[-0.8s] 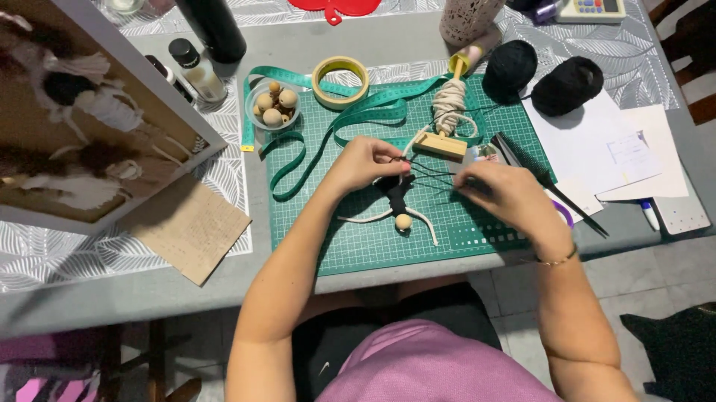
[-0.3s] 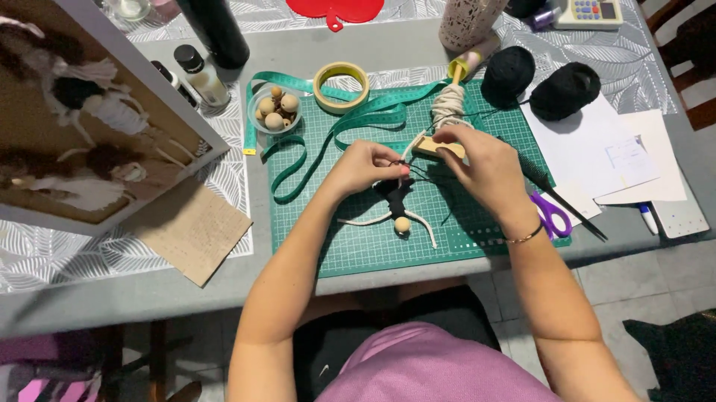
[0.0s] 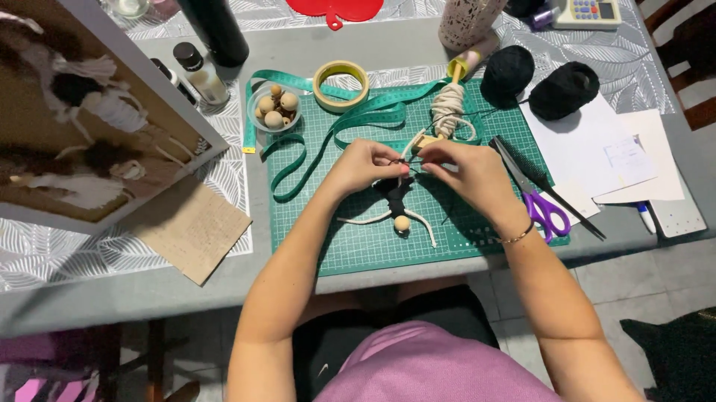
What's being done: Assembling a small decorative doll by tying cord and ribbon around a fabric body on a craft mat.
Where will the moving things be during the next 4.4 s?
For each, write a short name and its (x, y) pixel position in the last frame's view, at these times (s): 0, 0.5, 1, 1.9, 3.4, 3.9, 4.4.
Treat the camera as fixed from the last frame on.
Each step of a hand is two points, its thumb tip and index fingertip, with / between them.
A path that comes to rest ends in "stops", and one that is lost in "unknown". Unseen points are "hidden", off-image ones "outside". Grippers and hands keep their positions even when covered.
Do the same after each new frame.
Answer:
left hand: (408, 173)/(409, 161) (406, 172)/(408, 159) (404, 175)/(409, 160) (407, 172)/(405, 163) (408, 173)/(396, 172) (375, 150)/(378, 167) (401, 175)/(395, 169)
right hand: (425, 167)/(419, 157) (411, 180)/(409, 172) (413, 169)/(409, 160) (417, 169)/(412, 159) (410, 170)/(410, 165) (412, 166)/(412, 163) (410, 165)/(411, 160)

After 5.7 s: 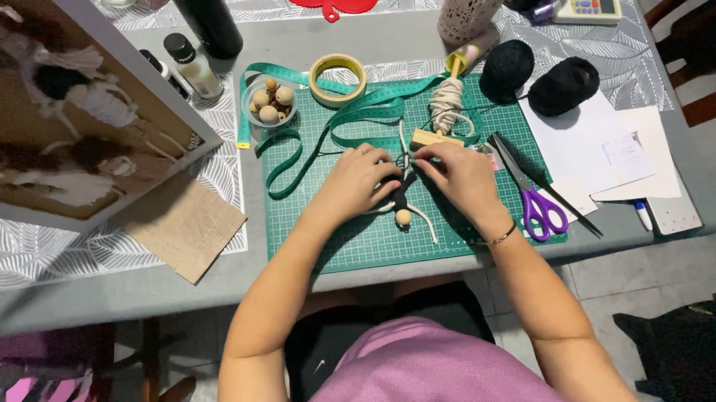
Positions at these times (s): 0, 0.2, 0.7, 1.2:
left hand: (397, 185)/(395, 179) (394, 188)/(390, 182) (385, 172)/(376, 172) (389, 167)/(384, 168)
right hand: (419, 163)/(415, 156) (424, 174)/(421, 168) stops

